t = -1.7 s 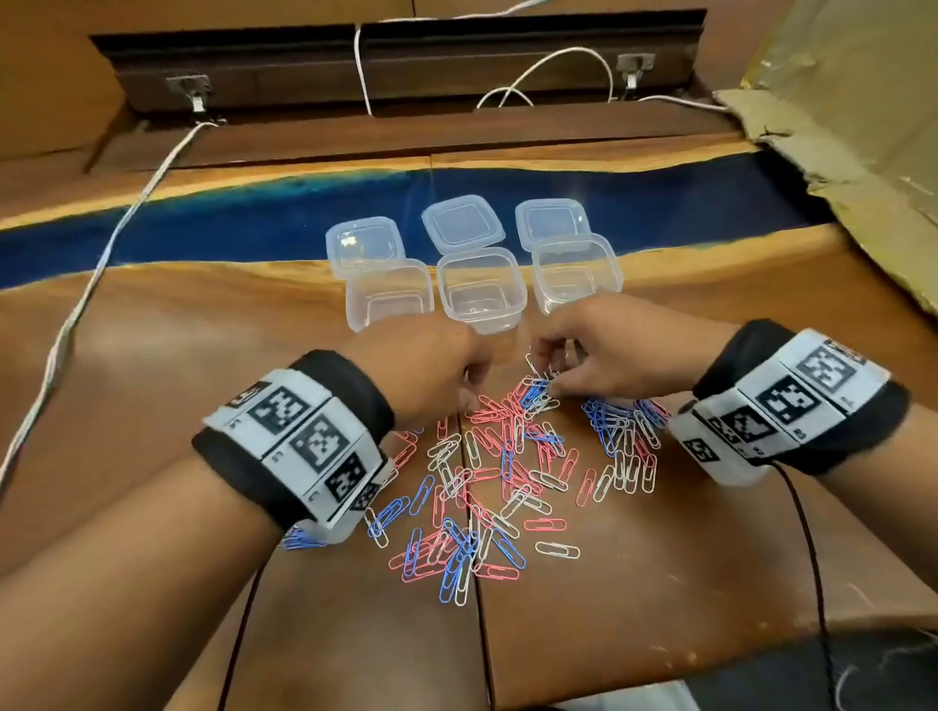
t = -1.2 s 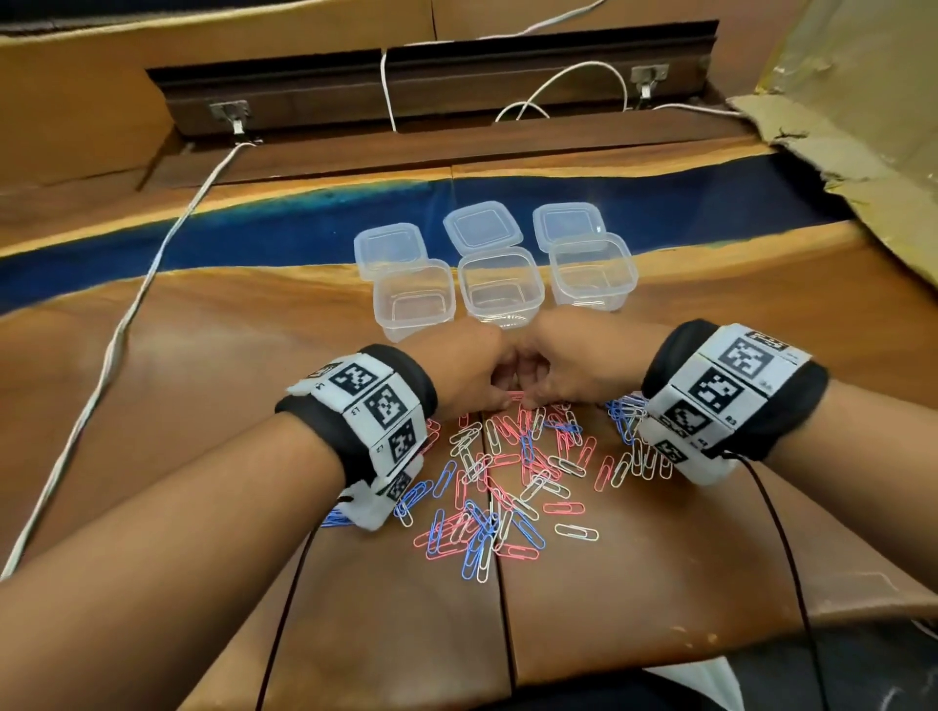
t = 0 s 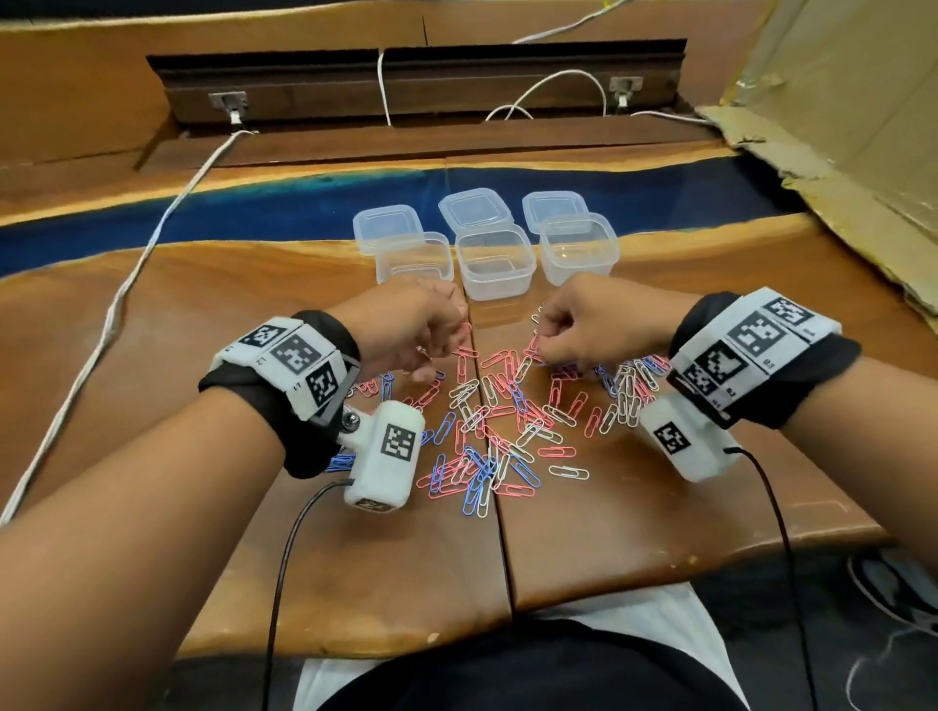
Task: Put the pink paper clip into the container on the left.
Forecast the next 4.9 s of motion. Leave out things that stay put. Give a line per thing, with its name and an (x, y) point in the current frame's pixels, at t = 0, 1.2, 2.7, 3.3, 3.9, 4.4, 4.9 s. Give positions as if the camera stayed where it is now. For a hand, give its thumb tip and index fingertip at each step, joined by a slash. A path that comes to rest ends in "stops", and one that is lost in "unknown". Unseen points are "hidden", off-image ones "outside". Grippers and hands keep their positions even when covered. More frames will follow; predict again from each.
left hand: (439, 338)/(454, 325) (490, 362)/(481, 355) (492, 304)/(482, 301) (521, 376)/(501, 361) (477, 337)/(470, 351) (460, 315)/(455, 340) (473, 344)/(467, 347)
right hand: (541, 354)/(552, 363) (521, 372)/(529, 361) (578, 322)/(569, 301) (517, 369)/(535, 355) (513, 372)/(528, 362) (507, 356)/(533, 365) (537, 325)/(534, 307)

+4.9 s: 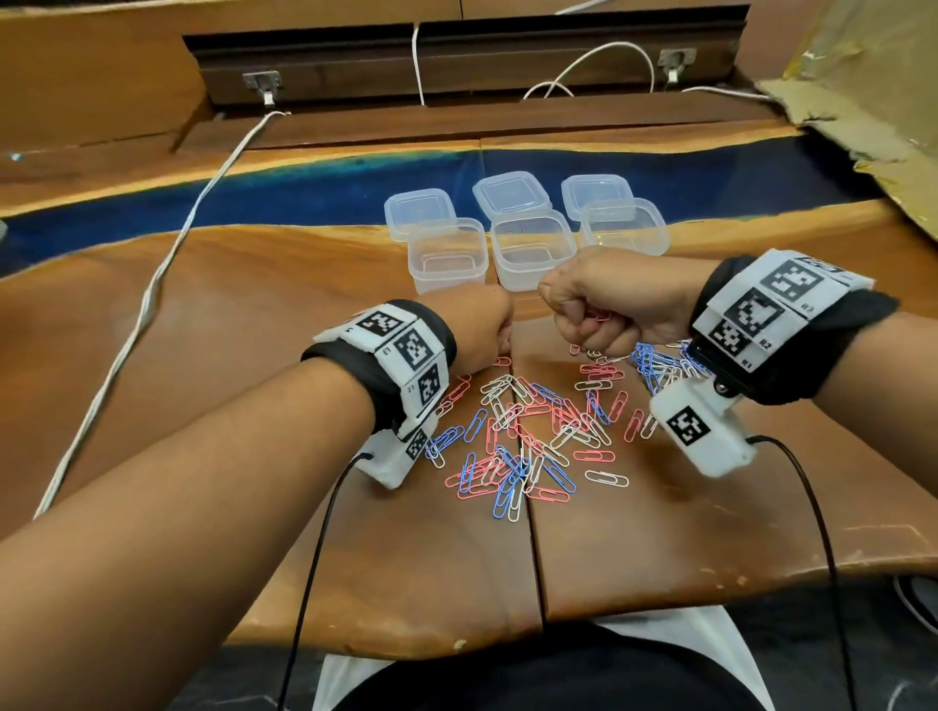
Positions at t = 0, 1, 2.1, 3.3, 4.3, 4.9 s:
bunch of pink paper clips: hidden (403, 210) (455, 264) (455, 264) hidden hidden
left hand: (506, 337)/(500, 340) (410, 202)/(432, 195) (555, 357)/(553, 353) (490, 334)/(479, 337) (539, 319)/(556, 324) (567, 398)/(566, 390)
right hand: (578, 321)/(575, 301) (460, 189)/(452, 198) (603, 370)/(604, 372) (616, 386)/(631, 388) (632, 403)/(642, 391) (627, 417)/(625, 422)

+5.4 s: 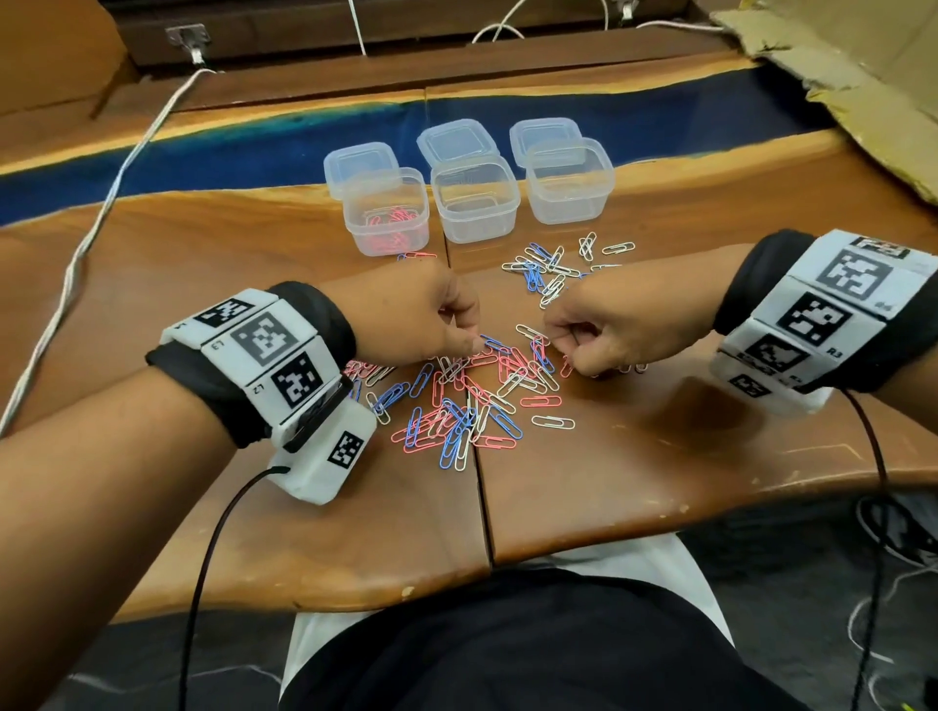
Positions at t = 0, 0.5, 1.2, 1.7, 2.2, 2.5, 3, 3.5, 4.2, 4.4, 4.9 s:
bunch of pink paper clips: hidden hidden hidden hidden (568, 322) hidden hidden hidden (447, 173) (391, 211) hidden
left hand: (485, 339)/(470, 346) (437, 439)/(422, 414) (414, 338)/(427, 357) (462, 265)/(420, 321) (489, 351)/(481, 351) (496, 349)/(476, 345) (454, 302)/(450, 306) (475, 336)/(461, 326) (384, 273)/(381, 260) (325, 229)/(362, 210) (381, 175)/(380, 170)
right hand: (577, 357)/(584, 358) (578, 314)/(563, 342) (503, 349)/(523, 342) (503, 353)/(536, 349) (544, 319)/(514, 324) (523, 343)/(538, 341) (504, 357)/(525, 358) (539, 323)/(544, 322) (414, 171)/(408, 177) (376, 160)/(367, 176) (429, 149)/(421, 162)

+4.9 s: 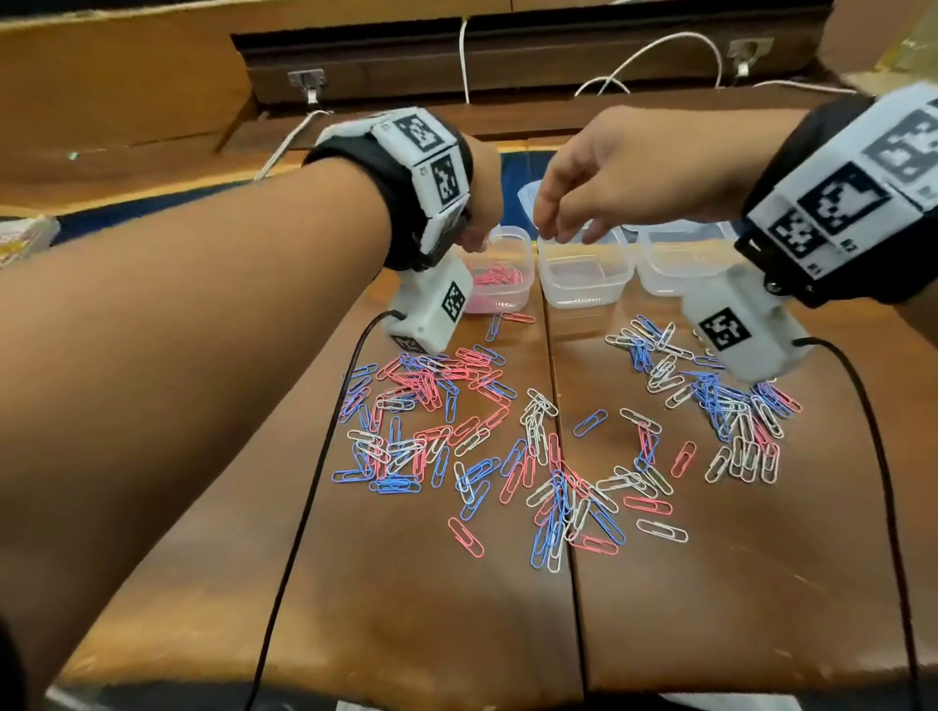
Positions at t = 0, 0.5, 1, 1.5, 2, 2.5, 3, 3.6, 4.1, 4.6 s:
bunch of pink paper clips: hidden hidden hidden hidden hidden (412, 344) hidden hidden hidden (372, 328)
left hand: (490, 235)/(489, 231) (423, 351)/(429, 339) (430, 395)/(416, 376) (430, 403)/(441, 378) (434, 377)/(422, 379) (413, 342)/(426, 340) (420, 331)/(398, 352) (487, 379)/(474, 374) (476, 372)/(457, 376) (395, 315)/(386, 326)
right hand: (553, 221)/(541, 232) (468, 367)/(486, 356) (455, 370)/(459, 365) (497, 355)/(500, 346) (500, 339)/(483, 351) (461, 394)/(458, 365) (467, 381)/(485, 380) (504, 352)/(506, 360) (502, 388)/(507, 388) (490, 428)/(496, 426)

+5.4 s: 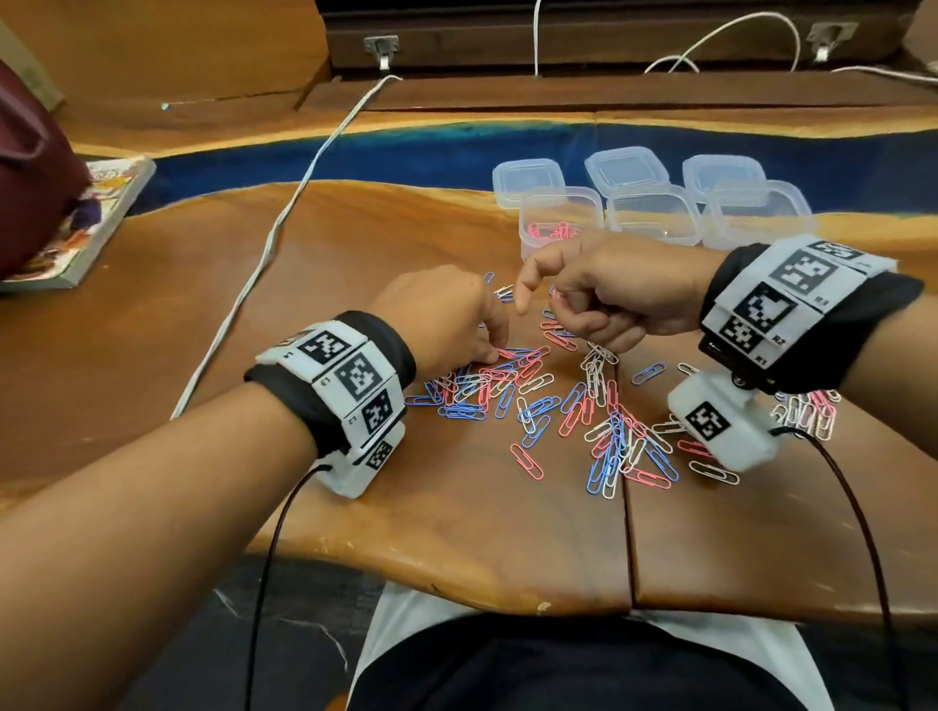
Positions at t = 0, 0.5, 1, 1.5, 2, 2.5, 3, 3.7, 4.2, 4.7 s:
pink paper clip: hidden hidden hidden hidden hidden hidden hidden (586, 274) (573, 285) (583, 303)
bunch of pink paper clips: hidden hidden (438, 337) hidden hidden hidden hidden hidden (468, 262) (462, 294)
bunch of pink paper clips: hidden hidden hidden (609, 297) (620, 289) (630, 281) (641, 273) hidden hidden hidden
left hand: (505, 346)/(507, 338) (487, 273)/(457, 282) (484, 285)/(497, 288) (511, 362)/(500, 345) (490, 359)/(480, 357) (513, 299)/(493, 316) (558, 300)/(548, 318) (554, 285)/(527, 303) (505, 230)/(492, 240) (518, 233)/(493, 250)
right hand: (585, 307)/(533, 312) (516, 334)/(545, 334) (544, 322)/(558, 328) (576, 300)/(579, 305) (554, 350)/(577, 343) (549, 326)/(571, 334) (606, 277)/(601, 258) (605, 265)/(616, 285) (587, 279)/(604, 283) (582, 319)/(612, 306)

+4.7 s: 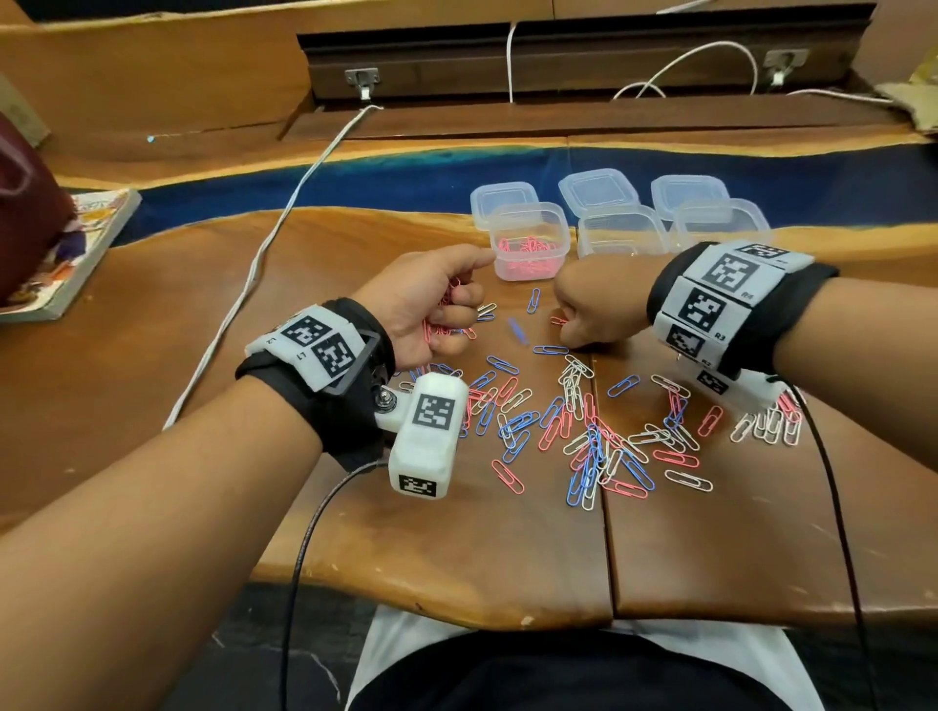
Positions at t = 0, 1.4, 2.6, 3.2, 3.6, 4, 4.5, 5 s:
bunch of pink paper clips: (440, 315) (514, 201) hidden hidden hidden hidden hidden hidden
left hand: (492, 256)/(468, 272) (538, 163)/(548, 171) (446, 329)/(437, 321) (422, 311)/(416, 302) (378, 321)/(387, 330) (407, 355)/(423, 338) (422, 380)/(428, 343) (421, 370)/(415, 355)
right hand: (558, 335)/(586, 322) (594, 159)/(595, 179) (466, 333)/(473, 322) (459, 342)/(477, 335) (470, 323)/(456, 328) (413, 381)/(439, 364) (439, 340)/(454, 348) (485, 350)/(479, 350)

